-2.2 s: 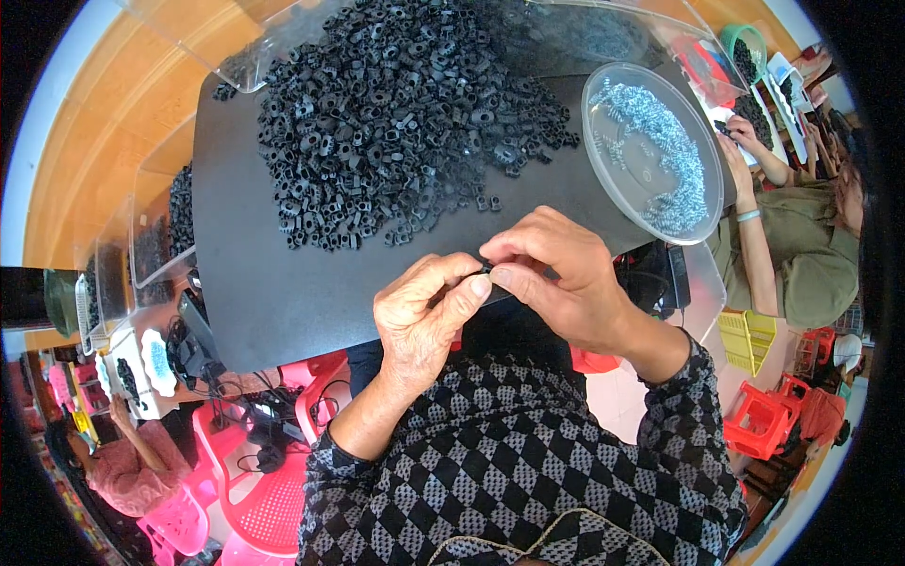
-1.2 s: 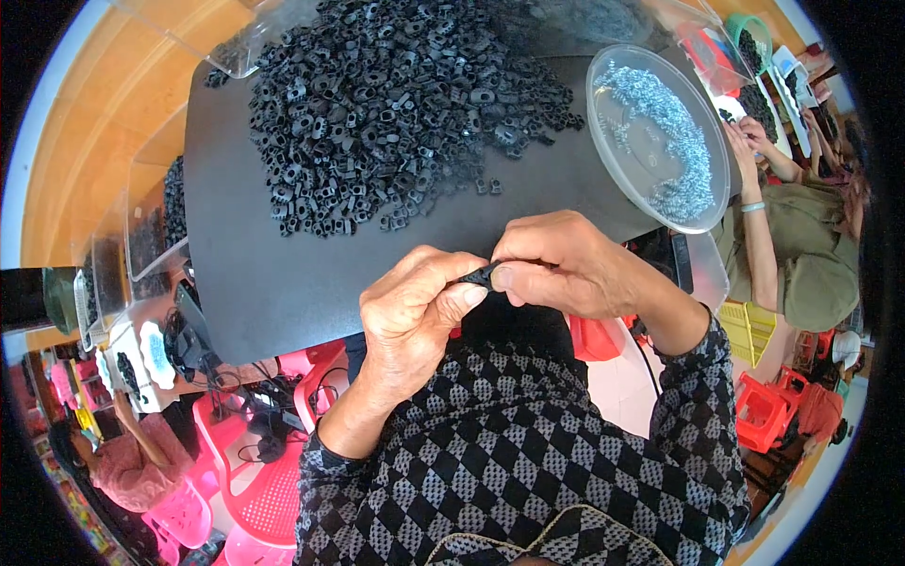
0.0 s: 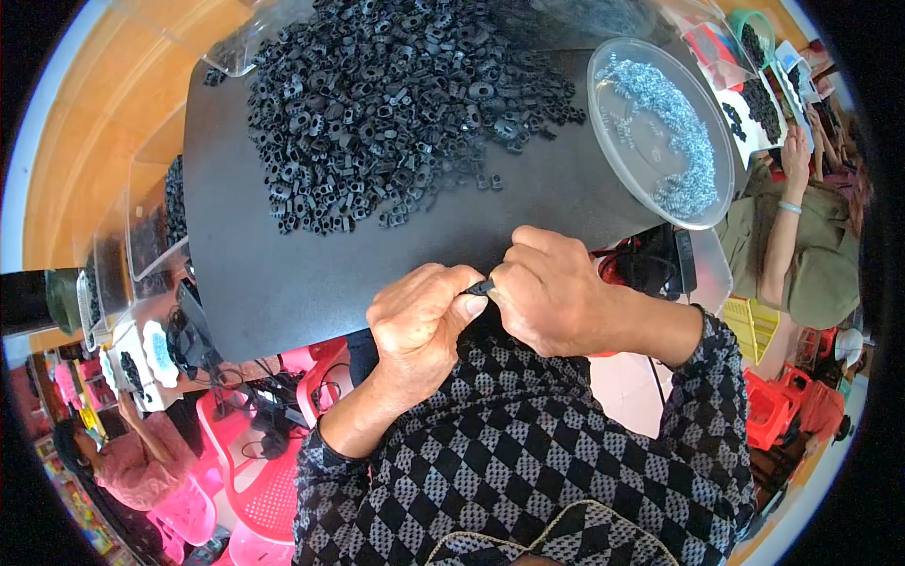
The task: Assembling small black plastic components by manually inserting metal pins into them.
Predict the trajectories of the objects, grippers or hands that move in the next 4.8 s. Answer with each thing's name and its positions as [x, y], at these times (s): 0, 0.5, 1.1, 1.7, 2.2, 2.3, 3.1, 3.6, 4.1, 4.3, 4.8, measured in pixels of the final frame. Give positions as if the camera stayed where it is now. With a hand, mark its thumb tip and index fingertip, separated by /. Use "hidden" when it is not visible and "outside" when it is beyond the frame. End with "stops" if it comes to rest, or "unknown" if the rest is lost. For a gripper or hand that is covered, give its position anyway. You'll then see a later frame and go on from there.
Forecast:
black plastic housing: [475, 289] [474, 280] [470, 268] [474, 273] [471, 283] [469, 277] [472, 260] [497, 253] outside hidden hidden
small black plastic insert: [488, 284] [487, 276] [478, 266] [484, 267] hidden hidden hidden hidden hidden hidden hidden
left hand: [485, 296]/[476, 279] [477, 289]/[473, 272] [474, 276]/[472, 264] [477, 283]/[472, 268] [464, 289]/[470, 272] [463, 287]/[464, 272] [483, 266]/[478, 255] [509, 255]/[501, 243] [497, 157]/[508, 132] [502, 153]/[502, 141] [483, 206]/[483, 188]
right hand: [494, 303]/[519, 297] [496, 299]/[515, 288] [478, 285]/[501, 274] [508, 293]/[512, 277] [507, 299]/[514, 290] [500, 297]/[509, 285] [485, 281]/[500, 268] [514, 276]/[515, 232] outside outside [615, 75]/[617, 56]

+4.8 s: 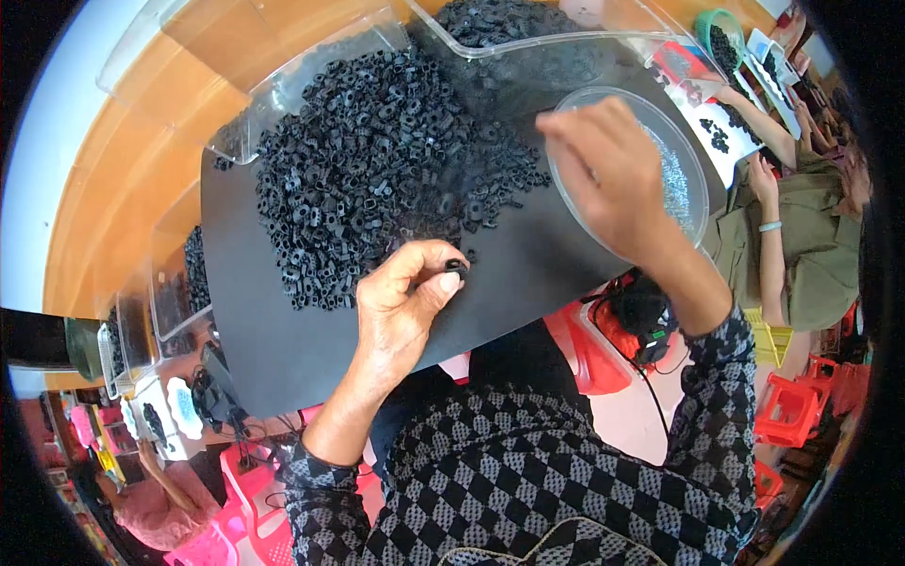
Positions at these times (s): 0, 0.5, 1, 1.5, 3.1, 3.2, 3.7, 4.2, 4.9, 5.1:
black plastic housing: [455, 267] [450, 311] [464, 318] [464, 311] [448, 310] [448, 309] [454, 315] stops
left hand: [459, 277]/[458, 261] [456, 321]/[450, 300] [471, 327]/[467, 310] [467, 322]/[469, 301] [447, 319]/[445, 300] [449, 320]/[448, 300] [460, 323]/[459, 309] [458, 320]/[460, 303] [470, 328]/[464, 313] [466, 330]/[460, 311]
right hand: [562, 141]/[559, 124] [607, 182]/[604, 176] [588, 148]/[586, 145] [591, 147]/[585, 141] [485, 258]/[485, 244] [489, 253]/[490, 244] [479, 312]/[487, 304] [479, 308]/[492, 301] [477, 316]/[487, 306] [475, 315]/[482, 310]

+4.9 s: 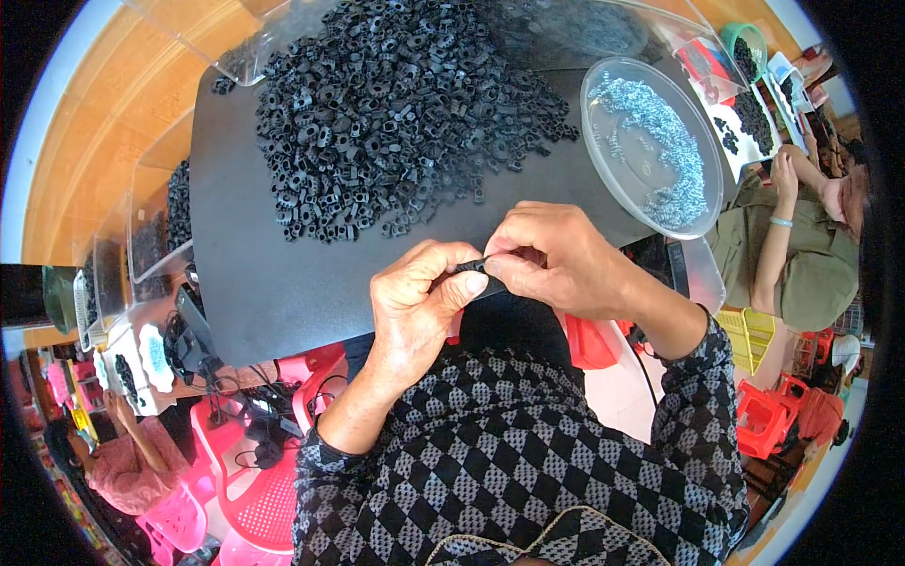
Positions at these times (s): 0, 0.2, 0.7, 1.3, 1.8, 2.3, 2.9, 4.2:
black plastic housing: [470, 266] [467, 267] [467, 273] [468, 275] [465, 272] [476, 249] [486, 257] hidden
left hand: [484, 277]/[477, 261] [479, 280]/[474, 258] [474, 287]/[475, 263] [467, 287]/[472, 270] [463, 280]/[467, 265] [470, 246]/[474, 238] [481, 256]/[486, 252] [480, 240]/[484, 218]
right hand: [496, 264]/[504, 256] [492, 263]/[497, 260] [495, 267]/[499, 272] [487, 280]/[504, 276] [485, 287]/[501, 279] [477, 275]/[482, 219] [485, 278]/[508, 259] [544, 164]/[549, 155]

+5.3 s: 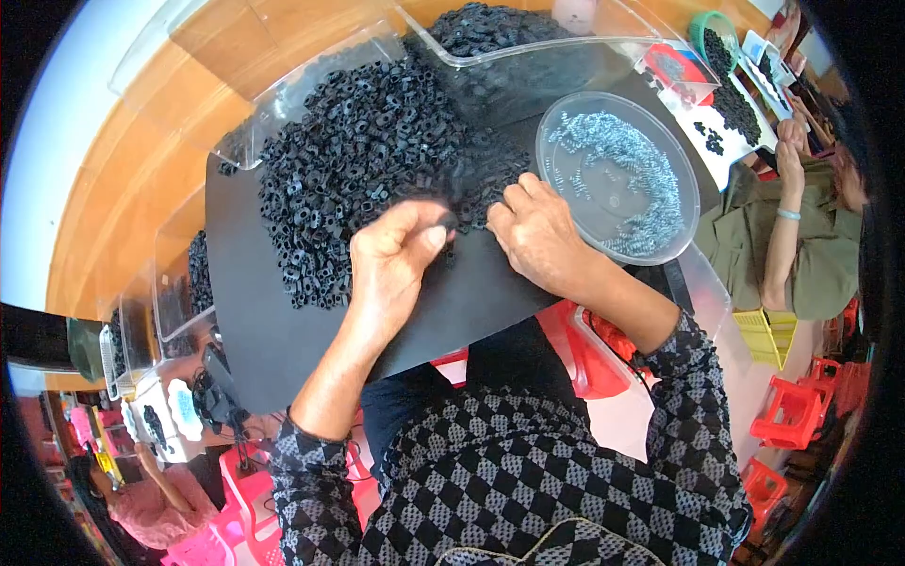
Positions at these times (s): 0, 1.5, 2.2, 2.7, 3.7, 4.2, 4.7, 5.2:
black plastic housing: [447, 222] [438, 284] [449, 292] [448, 294] [440, 298] [444, 308] stops
small black plastic insert: hidden [474, 253] [474, 253] [474, 253] [466, 286] [453, 304] stops
left hand: [443, 230]/[444, 219] [445, 287]/[435, 265] [441, 290]/[438, 275] [447, 297]/[449, 284] [440, 302]/[440, 284] [447, 312]/[445, 292] [447, 316]/[445, 298] [447, 320]/[445, 300]
right hand: [499, 230]/[504, 224] [586, 190]/[594, 186] [478, 299]/[491, 292] [462, 294]/[474, 295] [480, 288]/[484, 272] [469, 303]/[477, 291] [462, 309]/[466, 306] [463, 310]/[475, 317]

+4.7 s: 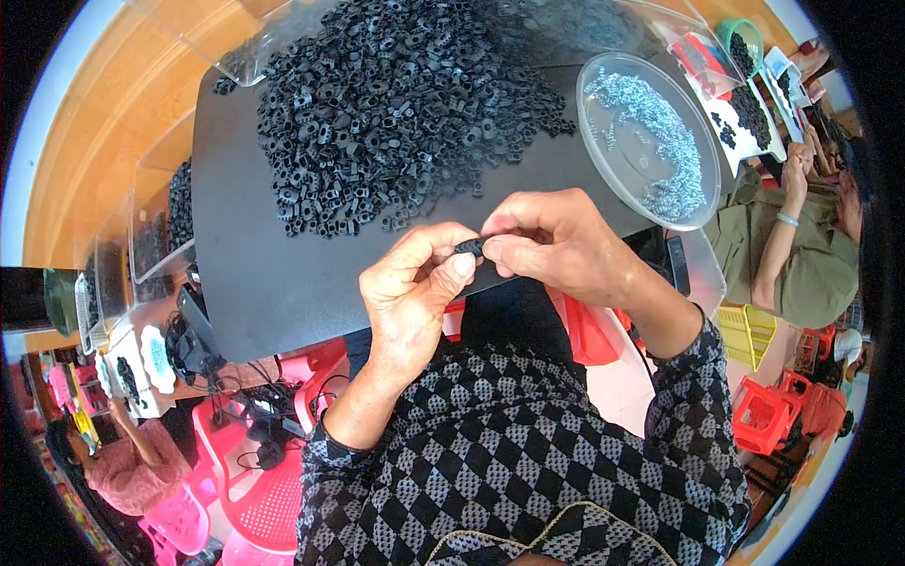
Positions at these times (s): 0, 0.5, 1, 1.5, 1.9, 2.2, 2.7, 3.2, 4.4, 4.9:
black plastic housing: [470, 249] [470, 253] [471, 260] [469, 260] [466, 264] [468, 267] [460, 272] [460, 275] [473, 249] [552, 142]
left hand: [474, 257]/[472, 237] [475, 261]/[473, 238] [474, 265]/[478, 250] [473, 268]/[477, 254] [469, 271]/[471, 255] [469, 274]/[474, 261] [466, 276]/[468, 265] [456, 280]/[468, 265] [460, 238]/[473, 245] [461, 233]/[458, 215]
right hand: [494, 249]/[495, 248] [497, 250]/[505, 262] [496, 263]/[513, 259] [491, 271]/[510, 267] [489, 275]/[511, 271] [489, 278]/[510, 274] [486, 275]/[504, 279] [479, 284]/[496, 282] [472, 265]/[483, 239] [552, 160]/[564, 125]

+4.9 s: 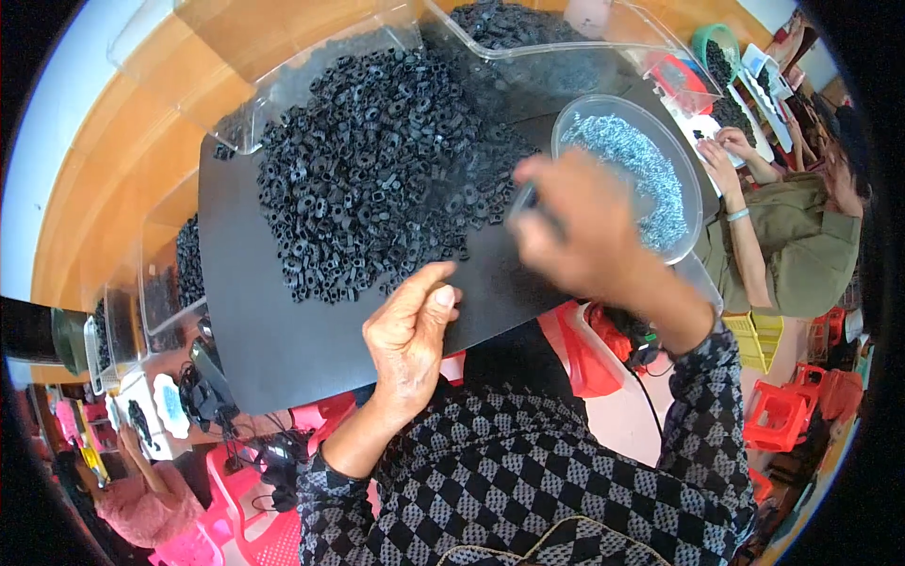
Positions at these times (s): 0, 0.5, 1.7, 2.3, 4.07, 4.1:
black plastic housing: hidden hidden [466, 278] [443, 290] [455, 307] [453, 307]
small metal spring: hidden hidden hidden [476, 302] [459, 304] [457, 304]
left hand: [450, 289]/[447, 271] [450, 211]/[450, 184] [468, 288]/[462, 259] [449, 296]/[440, 272] [451, 308]/[454, 299] [450, 308]/[453, 299]
right hand: [526, 216]/[534, 183] [545, 10]/[566, 24] [594, 202]/[603, 200] [494, 311]/[498, 304] [501, 266]/[501, 256] [501, 267]/[499, 254]

